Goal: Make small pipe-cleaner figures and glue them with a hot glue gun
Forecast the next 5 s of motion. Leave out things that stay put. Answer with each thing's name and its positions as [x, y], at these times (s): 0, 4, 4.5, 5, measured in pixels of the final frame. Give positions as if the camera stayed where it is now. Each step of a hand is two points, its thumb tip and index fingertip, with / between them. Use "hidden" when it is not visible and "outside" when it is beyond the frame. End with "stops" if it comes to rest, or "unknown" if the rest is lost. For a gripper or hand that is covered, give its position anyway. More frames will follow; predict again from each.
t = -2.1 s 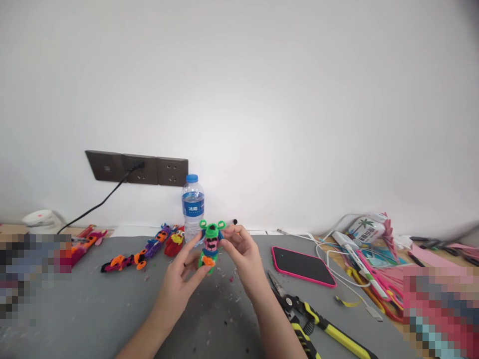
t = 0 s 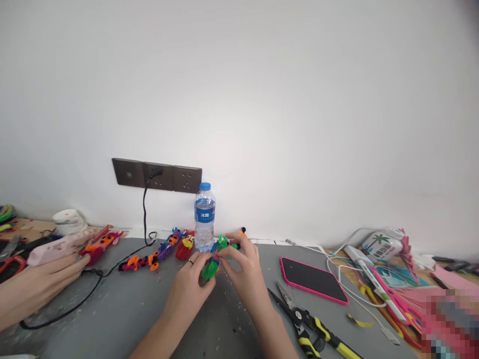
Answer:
green pipe-cleaner figure: [216, 256] hidden [193, 232] [195, 233]
pink hot glue gun: [58, 249] [215, 260] [226, 260] [224, 260]
right hand: [225, 255]/[218, 257] [215, 272]/[198, 281] [221, 271]/[211, 289] [218, 269]/[212, 297]

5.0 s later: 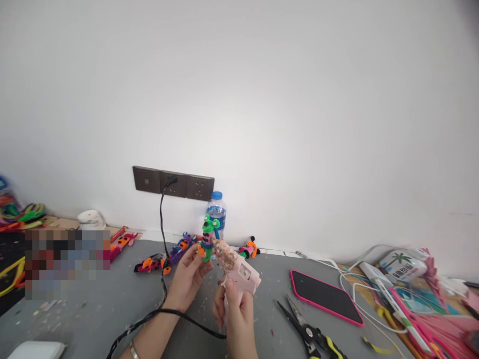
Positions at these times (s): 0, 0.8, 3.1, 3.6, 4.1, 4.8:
green pipe-cleaner figure: [207, 240] [207, 240] [203, 237] [211, 242] [203, 244] [221, 256]
pink hot glue gun: [238, 271] [237, 272] hidden [90, 292] [95, 301] [95, 301]
left hand: [204, 253]/[203, 247] [205, 253]/[202, 247] [203, 253]/[199, 251] [206, 253]/[210, 252] [207, 254]/[207, 244] [224, 270]/[226, 265]

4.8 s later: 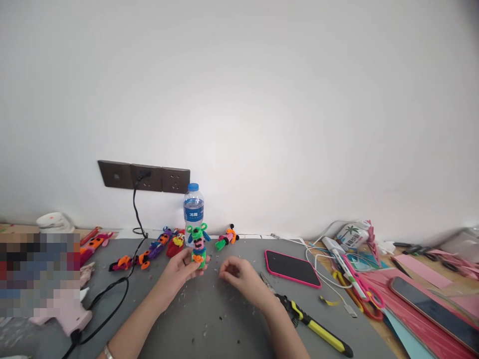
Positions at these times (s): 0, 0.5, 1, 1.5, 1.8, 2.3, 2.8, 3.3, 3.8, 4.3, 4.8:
green pipe-cleaner figure: [198, 246] [208, 257] [207, 256] [212, 258] [214, 259] [215, 261] [215, 261] [215, 262] [209, 256] [206, 254] [207, 251]
left hand: [201, 258]/[204, 254] [210, 269]/[214, 262] [210, 267]/[214, 260] [212, 270]/[215, 265] [213, 272]/[218, 268] [216, 277]/[221, 271] [215, 276]/[220, 269] [214, 277]/[220, 269] [210, 269]/[214, 264] [207, 268]/[211, 266] [206, 264]/[208, 256]
right hand: [222, 273]/[221, 278] [220, 267]/[223, 262] [219, 264]/[222, 266] [230, 250]/[228, 254] [226, 253]/[222, 259] [226, 255]/[223, 260] [226, 255]/[234, 260] [225, 256]/[231, 262] [239, 248]/[235, 253] [218, 264]/[215, 266] [227, 257]/[225, 261]

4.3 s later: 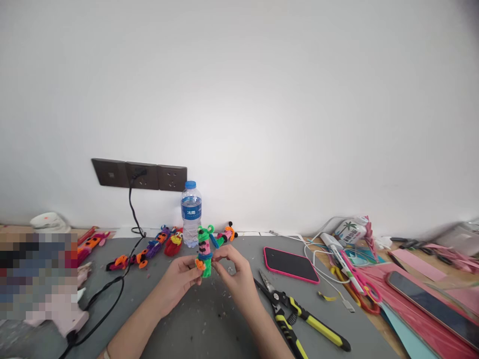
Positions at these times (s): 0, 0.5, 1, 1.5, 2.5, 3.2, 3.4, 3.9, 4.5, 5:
green pipe-cleaner figure: [204, 252] [205, 248] [208, 253] [208, 259] [210, 261] [208, 262] stops
left hand: [205, 266]/[209, 264] [204, 262]/[206, 254] [195, 256]/[193, 251] [194, 256]/[196, 251] [196, 257]/[198, 251] [194, 253]/[196, 247] stops
right hand: [216, 261]/[213, 264] [225, 255]/[223, 259] [240, 244]/[238, 249] [226, 251]/[224, 257] [219, 257]/[215, 264] [222, 258]/[212, 263] [222, 259]/[213, 264] stops

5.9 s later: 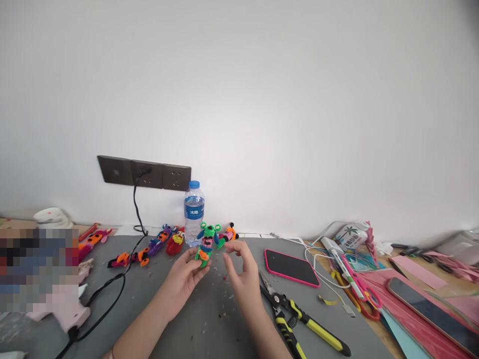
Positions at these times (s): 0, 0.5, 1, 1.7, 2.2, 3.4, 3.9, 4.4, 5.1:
green pipe-cleaner figure: [207, 245] [212, 248] [213, 249] [213, 250] [212, 248] [196, 238] [221, 246] stops
left hand: [204, 258]/[201, 250] [214, 261]/[213, 252] [212, 263]/[213, 251] [213, 263]/[212, 251] [211, 261]/[213, 250] [197, 249]/[189, 240] [210, 265]/[211, 262] [204, 264]/[213, 250] [205, 269]/[216, 249]
right hand: [228, 253]/[225, 249] [218, 257]/[221, 252] [219, 259]/[217, 250] [220, 259]/[218, 250] [219, 259]/[215, 250] [244, 248]/[244, 240] [215, 258]/[211, 251] [218, 256]/[211, 254] [217, 260]/[211, 249]

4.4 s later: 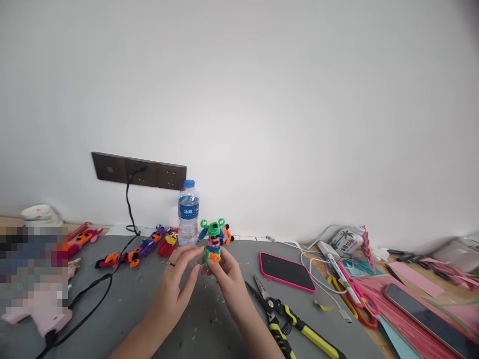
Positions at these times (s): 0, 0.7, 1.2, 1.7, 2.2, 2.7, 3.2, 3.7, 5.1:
green pipe-cleaner figure: [213, 245] [212, 247] [211, 248] [210, 249] [210, 249] [210, 249] [210, 248] [204, 250] [201, 264]
left hand: [195, 264]/[205, 250] [196, 269]/[208, 248] [197, 268]/[207, 247] [195, 267]/[205, 245] [196, 270]/[207, 245] [195, 269]/[204, 244] [195, 267]/[201, 246] [184, 250]/[177, 225] [187, 262]/[195, 260]
right hand: [209, 255]/[202, 253] [207, 259]/[203, 248] [207, 260]/[203, 246] [205, 261]/[201, 249] [203, 262]/[202, 250] [203, 261]/[201, 248] [204, 262]/[201, 250] [208, 257]/[202, 265] [211, 273]/[211, 274]

